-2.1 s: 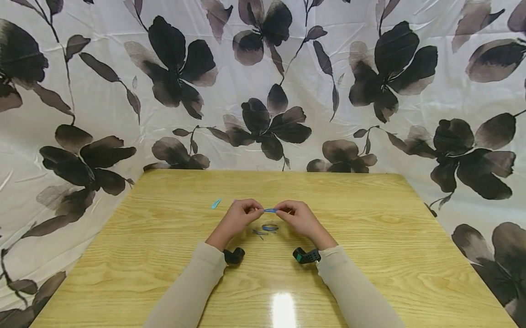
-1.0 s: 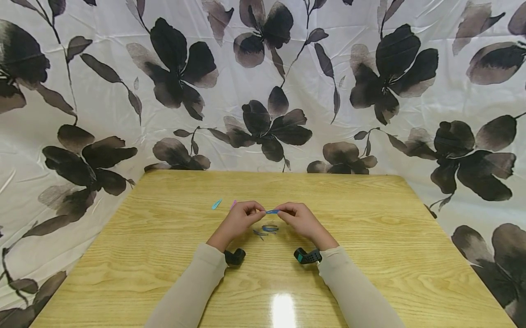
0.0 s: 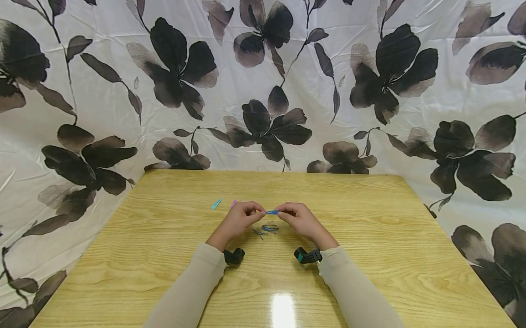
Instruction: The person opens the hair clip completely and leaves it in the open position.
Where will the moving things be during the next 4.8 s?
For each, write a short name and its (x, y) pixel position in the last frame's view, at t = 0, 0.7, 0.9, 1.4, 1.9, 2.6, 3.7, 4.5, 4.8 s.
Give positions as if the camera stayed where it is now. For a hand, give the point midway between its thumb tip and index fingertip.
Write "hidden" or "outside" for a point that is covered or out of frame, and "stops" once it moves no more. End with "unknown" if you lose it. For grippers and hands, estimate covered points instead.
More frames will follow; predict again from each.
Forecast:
blue hair clip: (272, 212) (271, 214) (271, 214) (270, 214) (270, 214) (269, 215) (275, 223) (277, 229) (277, 230)
left hand: (258, 212) (257, 212) (257, 212) (256, 211) (255, 210) (255, 212) (262, 224) (265, 231) (264, 234)
right hand: (268, 212) (268, 213) (269, 213) (267, 214) (267, 214) (267, 214) (273, 219) (275, 225) (275, 227)

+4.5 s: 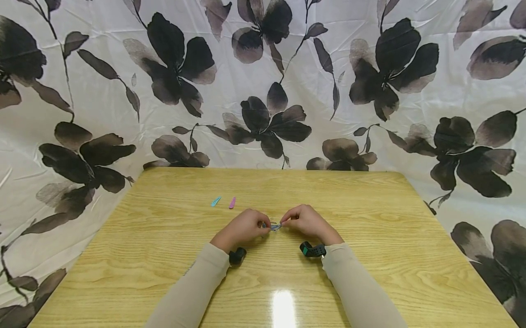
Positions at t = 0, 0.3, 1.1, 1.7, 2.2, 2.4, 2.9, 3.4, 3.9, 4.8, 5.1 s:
left hand: (264, 229) (264, 231) (264, 233) (264, 233) (263, 232) (263, 232) (263, 229) (260, 222) (251, 214) (228, 201) (225, 200)
right hand: (274, 222) (274, 224) (274, 226) (274, 227) (274, 227) (273, 227) (273, 226) (270, 218) (262, 210) (240, 199) (237, 197)

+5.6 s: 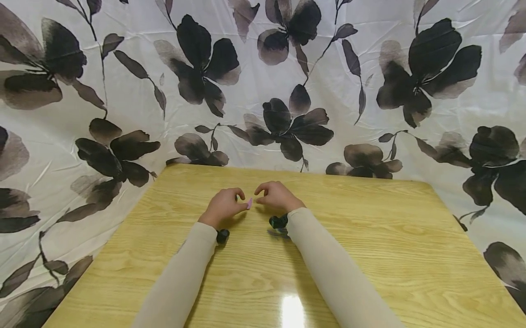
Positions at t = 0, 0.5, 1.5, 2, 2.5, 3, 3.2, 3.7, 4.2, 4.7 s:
pink hair clip: (250, 203) (250, 203) (250, 203) (251, 203) (253, 202) (259, 201) (261, 200) (267, 202) (275, 205) (282, 210)
left hand: (240, 201) (239, 205) (237, 207) (238, 206) (242, 204) (247, 201) (249, 201) (255, 202) (262, 205) (267, 210)
right hand: (248, 197) (244, 197) (246, 200) (249, 202) (251, 202) (256, 200) (259, 200) (265, 201) (273, 205) (279, 209)

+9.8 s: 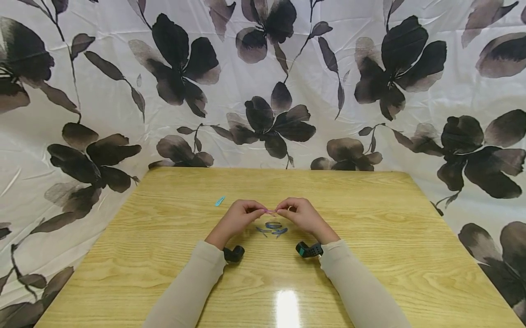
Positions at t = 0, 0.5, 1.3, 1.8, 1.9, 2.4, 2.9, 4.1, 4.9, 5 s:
pink hair clip: (270, 211) (267, 210) (262, 210) (261, 213) (261, 213) (261, 216) stops
left hand: (259, 209) (256, 208) (251, 210) (250, 216) stops
right hand: (269, 210) (265, 208) (260, 207) (258, 210) (257, 210) stops

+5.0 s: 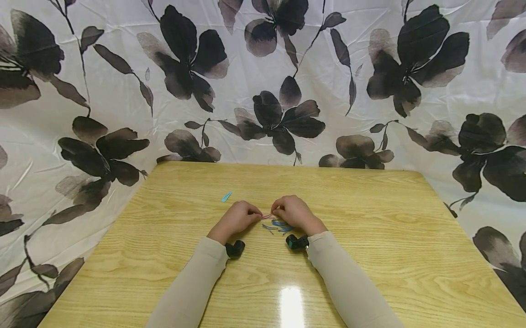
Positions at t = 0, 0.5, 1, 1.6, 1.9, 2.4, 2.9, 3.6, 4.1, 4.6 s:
left hand: (256, 215) (255, 214) (253, 210) (244, 202) (236, 197) (224, 191) (218, 193) (218, 199) stops
right hand: (264, 211) (264, 210) (260, 205) (250, 201) (244, 198) (238, 196) (234, 194) (228, 193) (230, 195) (231, 198)

